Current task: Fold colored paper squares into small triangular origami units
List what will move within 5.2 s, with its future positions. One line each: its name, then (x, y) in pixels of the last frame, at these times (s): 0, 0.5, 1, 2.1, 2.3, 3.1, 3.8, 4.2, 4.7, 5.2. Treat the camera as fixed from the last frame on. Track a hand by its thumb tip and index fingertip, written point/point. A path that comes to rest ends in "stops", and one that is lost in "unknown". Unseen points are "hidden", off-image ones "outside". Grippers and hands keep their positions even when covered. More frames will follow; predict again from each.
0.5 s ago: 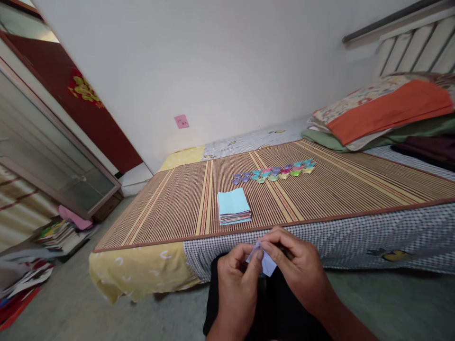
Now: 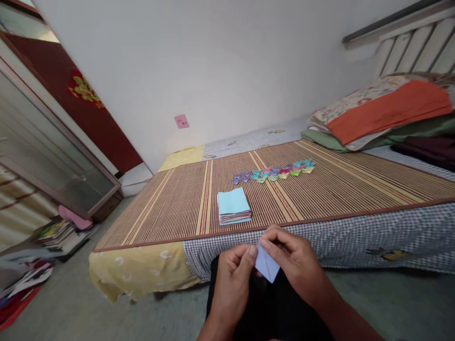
lavender origami paper: (266, 261) (263, 261) (252, 249) (249, 260) (249, 263) (252, 268) (253, 269) (254, 264) (255, 263) (250, 259)
left hand: (255, 244)/(260, 272) (262, 247)/(256, 265) (249, 238)/(242, 253) (245, 239)/(249, 263) (247, 245)/(250, 266) (248, 247)/(244, 270) (249, 255)/(248, 276) (259, 258)/(253, 265) (259, 255)/(260, 266) (247, 244)/(248, 262)
right hand: (261, 239)/(264, 253) (260, 236)/(251, 248) (265, 258)/(245, 256) (254, 255)/(254, 267) (253, 257)/(253, 270) (253, 252)/(256, 261) (252, 255)/(251, 260) (257, 250)/(261, 261) (258, 248)/(263, 260) (254, 254)/(264, 263)

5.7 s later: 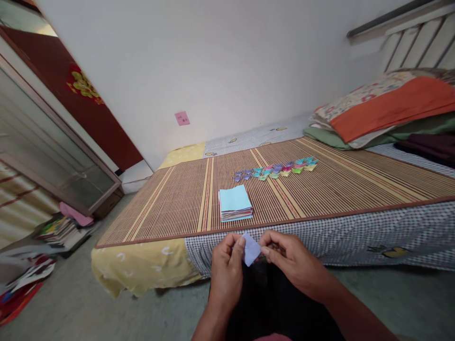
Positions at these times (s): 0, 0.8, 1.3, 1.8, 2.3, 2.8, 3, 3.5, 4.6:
lavender origami paper: (250, 249) (264, 255) (264, 248) (256, 242) (256, 242) (267, 247) (258, 243) (256, 241) (254, 246)
left hand: (245, 235)/(246, 253) (258, 243)/(258, 257) (273, 254)/(265, 250) (273, 249)/(265, 246) (264, 246)/(258, 250) (266, 249)/(270, 242) (256, 246)/(258, 236) (250, 244)/(260, 235) (255, 242)/(247, 249)
right hand: (260, 247)/(264, 258) (260, 236)/(265, 247) (266, 233)/(271, 243) (266, 237)/(268, 242) (267, 243)/(267, 242) (266, 244)/(267, 242) (275, 240)/(265, 228) (267, 243)/(265, 248) (260, 244)/(269, 258)

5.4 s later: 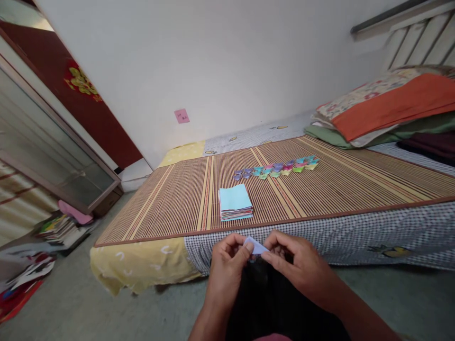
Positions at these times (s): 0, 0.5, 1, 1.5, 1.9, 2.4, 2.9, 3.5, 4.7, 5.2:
lavender origami paper: (255, 246) (254, 245) (256, 247) (256, 248) (260, 244) (264, 252) (255, 240) (251, 239) (244, 247) (255, 251)
left hand: (255, 240)/(253, 249) (251, 238)/(249, 249) (259, 244)/(258, 252) (267, 251)/(256, 265) (256, 245)/(261, 263) (265, 250)/(267, 269) (250, 240)/(256, 255) (250, 241)/(246, 229) (239, 250)/(243, 226) (252, 255)/(263, 240)
right hand: (262, 250)/(269, 262) (264, 244)/(269, 257) (260, 249)/(268, 265) (259, 246)/(261, 258) (261, 239)/(266, 252) (262, 235)/(271, 255) (259, 241)/(271, 259) (261, 240)/(270, 259) (255, 253)/(255, 249) (273, 249)/(260, 254)

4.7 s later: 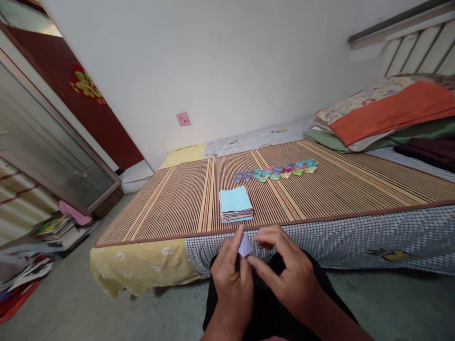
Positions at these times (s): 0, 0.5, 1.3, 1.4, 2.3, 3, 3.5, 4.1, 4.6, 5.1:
lavender origami paper: (245, 246) (256, 251) (256, 252) (259, 254) (255, 255) (247, 252) (250, 255) (249, 250) (251, 251) (248, 247)
left hand: (240, 249)/(245, 226) (253, 255)/(264, 240) (261, 245)/(262, 250) (261, 245)/(264, 254) (258, 247)/(252, 261) (250, 244)/(246, 252) (251, 242)/(250, 254) (255, 248)/(257, 256) (248, 242)/(258, 253) (250, 241)/(254, 242)
right hand: (256, 252)/(256, 248) (274, 248)/(261, 253) (261, 244)/(261, 256) (261, 243)/(266, 258) (259, 246)/(255, 247) (255, 257)/(248, 261) (256, 249)/(255, 260) (256, 245)/(258, 258) (255, 244)/(260, 257) (254, 242)/(257, 253)

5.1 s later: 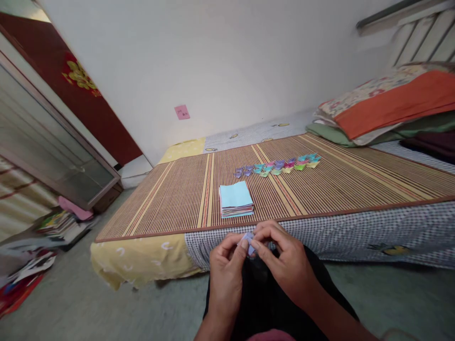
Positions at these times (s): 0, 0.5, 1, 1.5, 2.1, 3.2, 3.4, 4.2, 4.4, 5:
lavender origami paper: (248, 243) (245, 240) (244, 241) (244, 240) (246, 241) (254, 250) (256, 240) (259, 241) (258, 243) (254, 246)
left hand: (249, 238)/(254, 238) (247, 238)/(249, 234) (242, 239)/(247, 237) (243, 237)/(246, 242) (247, 236)/(250, 246) (256, 243)/(254, 255) (265, 245)/(260, 247) (261, 252)/(261, 234) (258, 249)/(260, 235) (255, 248)/(256, 240)
right hand: (254, 239)/(257, 249) (249, 237)/(253, 246) (247, 238)/(252, 244) (247, 237)/(250, 249) (251, 239)/(256, 253) (253, 242)/(258, 250) (259, 234)/(262, 240) (262, 239)/(261, 243) (266, 237)/(262, 243) (266, 248)/(260, 248)

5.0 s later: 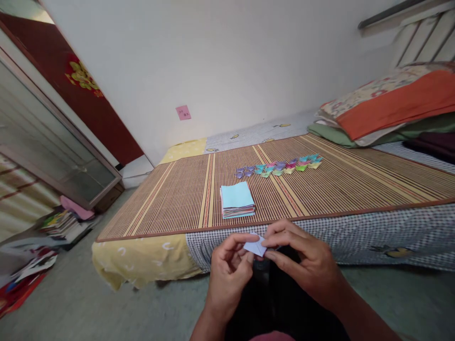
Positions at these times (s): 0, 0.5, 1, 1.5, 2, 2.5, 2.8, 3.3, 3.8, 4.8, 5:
lavender origami paper: (256, 247) (253, 241) (253, 236) (252, 234) (256, 244) (256, 250) (250, 243) stops
left hand: (258, 249)/(258, 240) (257, 248)/(258, 243) (253, 242)/(254, 242) (244, 234)/(247, 227) (254, 237)/(252, 238) (257, 239)/(256, 240) (254, 236)/(249, 236) (255, 238)/(248, 238) (256, 239)/(250, 241) (254, 241)/(252, 237) (253, 240)/(253, 238)
right hand: (268, 249)/(262, 249) (260, 246)/(260, 254) (263, 240)/(260, 246) (265, 238)/(261, 242) (260, 237)/(262, 243) (258, 237)/(259, 246) (263, 247)/(251, 246) (253, 252)/(250, 260) (256, 245)/(255, 256) (256, 241)/(256, 251) (255, 241)/(258, 249)

